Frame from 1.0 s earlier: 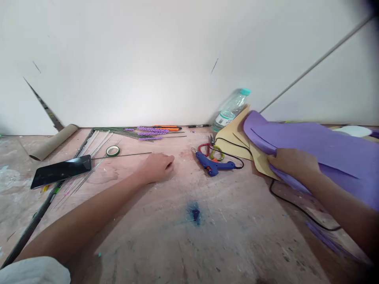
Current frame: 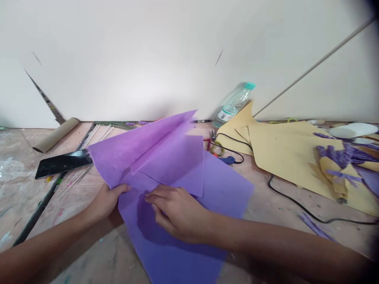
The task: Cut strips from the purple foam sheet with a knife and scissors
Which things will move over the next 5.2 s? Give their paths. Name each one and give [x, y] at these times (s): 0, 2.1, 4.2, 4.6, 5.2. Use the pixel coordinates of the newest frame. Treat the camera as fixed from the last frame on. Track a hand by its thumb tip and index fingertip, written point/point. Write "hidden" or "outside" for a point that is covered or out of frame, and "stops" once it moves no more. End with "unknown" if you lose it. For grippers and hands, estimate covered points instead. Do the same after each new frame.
large purple foam sheet: [181, 211] [145, 196] hidden hidden [152, 205]
purple foam offcut: [169, 162] [331, 139] stops
blue hot glue gun: [226, 160] [226, 160] [213, 142] [223, 150] [203, 177]
left hand: [135, 181]/[133, 181] [109, 159]/[107, 160] unknown
right hand: [153, 208]/[144, 205] [246, 151]/[237, 144] [219, 146]/[214, 141] [231, 153]/[224, 148] [206, 180]/[199, 171]

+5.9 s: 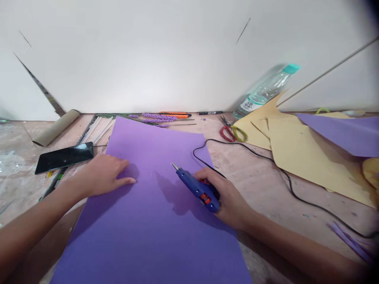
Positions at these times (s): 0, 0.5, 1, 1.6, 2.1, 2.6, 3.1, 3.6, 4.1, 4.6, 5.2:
blue hot glue gun: [199, 189] [197, 187] [218, 170] [260, 157] [279, 174] [221, 198] [198, 216] [198, 219] [197, 220] [198, 222] [217, 198]
small strand of dried glue: hidden hidden hidden hidden hidden hidden hidden [160, 192] [160, 192] [158, 189] [136, 157]
left hand: [135, 176]/[121, 175] [101, 126]/[95, 139] [156, 168]/[162, 150] [154, 185]/[157, 163] [154, 185]/[156, 164] [147, 175]/[151, 171] [156, 189]/[159, 189] [157, 188]/[161, 192] [156, 186]/[161, 192] [154, 182]/[156, 188] [137, 157]/[135, 160]
right hand: [199, 193]/[194, 185] [199, 191]/[194, 183] [215, 180]/[211, 173] [261, 162]/[256, 159] [284, 179]/[285, 183] [221, 202]/[214, 198] [199, 216]/[190, 205] [201, 219]/[191, 207] [199, 223]/[190, 208] [201, 224]/[191, 210] [217, 197]/[212, 187]

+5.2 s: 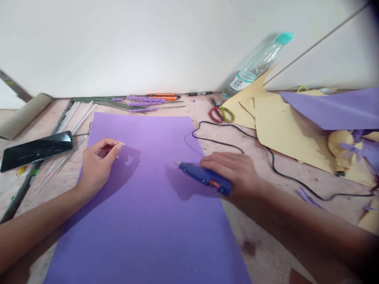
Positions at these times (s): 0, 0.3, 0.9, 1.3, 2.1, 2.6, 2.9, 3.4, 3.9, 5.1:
large purple foam sheet: [145, 185] [145, 185] [145, 185] [145, 185] [145, 185] [145, 185] [145, 185] [145, 185] [145, 185] [157, 174]
blue hot glue gun: [205, 177] [279, 115] [238, 120] [235, 117] [244, 122] stops
small strand of dried glue: [121, 144] [121, 144] [126, 147] [136, 153] [152, 179] hidden hidden hidden hidden hidden
left hand: [122, 144]/[121, 148] [122, 145]/[121, 148] [127, 148]/[125, 154] [137, 153]/[135, 159] [153, 178]/[150, 184] [151, 175]/[148, 185] [149, 175]/[148, 186] [149, 175]/[149, 185] [150, 175]/[149, 180] [96, 129]/[102, 124]
right hand: [205, 177]/[200, 167] [266, 116]/[278, 118] [244, 127]/[242, 125] [244, 130]/[239, 118] [155, 182]/[154, 181] [163, 169]/[165, 176] [161, 168]/[174, 179] [162, 162]/[163, 173] [160, 171]/[176, 177] [179, 173]/[171, 150]

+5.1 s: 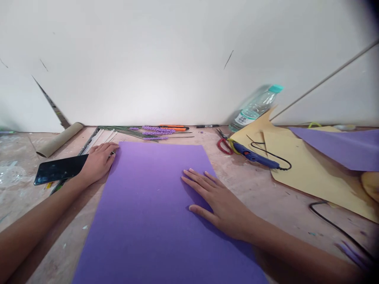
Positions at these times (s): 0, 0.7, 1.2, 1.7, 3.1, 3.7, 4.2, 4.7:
large purple foam sheet: [165, 204] [190, 217] [187, 210] [187, 210] [187, 210] [187, 210] [187, 211] [187, 214]
thin green wire stem: hidden [121, 155] [116, 148] [112, 178] [113, 173] stops
left hand: [114, 153]/[120, 149] [114, 155]/[118, 155] [110, 152]/[111, 149] [113, 179]/[113, 173] [150, 168]/[143, 149] [142, 164]/[137, 148] [155, 189]/[174, 180] [153, 184]/[161, 185]
right hand: [187, 205]/[179, 178] [218, 210]/[205, 181] [216, 209]/[205, 181] [218, 209]/[205, 181] [159, 175]/[153, 157] [175, 173]/[170, 155] [177, 174]/[166, 155] [176, 174]/[162, 168]

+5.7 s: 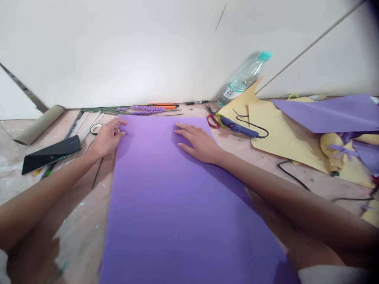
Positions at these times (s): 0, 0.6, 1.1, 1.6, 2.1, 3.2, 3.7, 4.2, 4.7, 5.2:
large purple foam sheet: [172, 181] [160, 158] [158, 173] [155, 181] [156, 178] [156, 181] [156, 181] [156, 181] [189, 185] [219, 155]
orange utility knife: [163, 106] [163, 106] [163, 106] [163, 106] [163, 106] [164, 95] [225, 162] [229, 200] [287, 191] [237, 105]
left hand: [124, 132]/[127, 125] [105, 105]/[107, 101] [107, 114]/[105, 111] [170, 173]/[170, 149] [151, 149]/[150, 134] [148, 141]/[140, 126] [140, 132]/[138, 126] [137, 115]/[134, 108] [161, 125]/[161, 110] [149, 154]/[153, 139]
right hand: [180, 144]/[173, 134] [213, 146]/[210, 135] [208, 154]/[203, 148] [206, 165]/[197, 149] [209, 164]/[200, 161] [169, 102]/[169, 97] [218, 164]/[224, 164] [225, 200]/[232, 204] [278, 182]/[240, 170] [243, 95]/[241, 98]

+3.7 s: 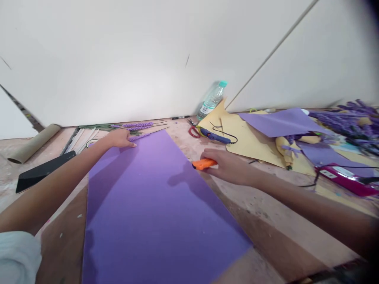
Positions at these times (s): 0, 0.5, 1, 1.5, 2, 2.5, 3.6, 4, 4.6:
large purple foam sheet: [151, 193] [151, 193] [180, 191] [203, 161] [174, 170] [175, 169] [176, 166] stops
orange utility knife: [204, 164] [211, 196] [239, 177] [210, 119] [167, 119] [203, 154] [188, 168] [190, 164] [191, 164]
wire stem with purple foam tip: hidden hidden hidden hidden [103, 153] [103, 153] [109, 143] [116, 136] [132, 109]
left hand: [133, 144]/[132, 140] [130, 130]/[128, 124] [152, 137]/[151, 125] [143, 163]/[145, 150] [138, 209]/[141, 197] [133, 186]/[139, 165] [110, 151]/[111, 144] [114, 140]/[116, 139] [119, 113]/[120, 113]
right hand: [201, 168]/[205, 167] [209, 198]/[215, 201] [238, 174]/[213, 168] [213, 112]/[212, 114] [173, 120]/[167, 115] [189, 152]/[185, 165] [192, 173]/[201, 181] [195, 167]/[202, 176] [196, 169]/[203, 178]

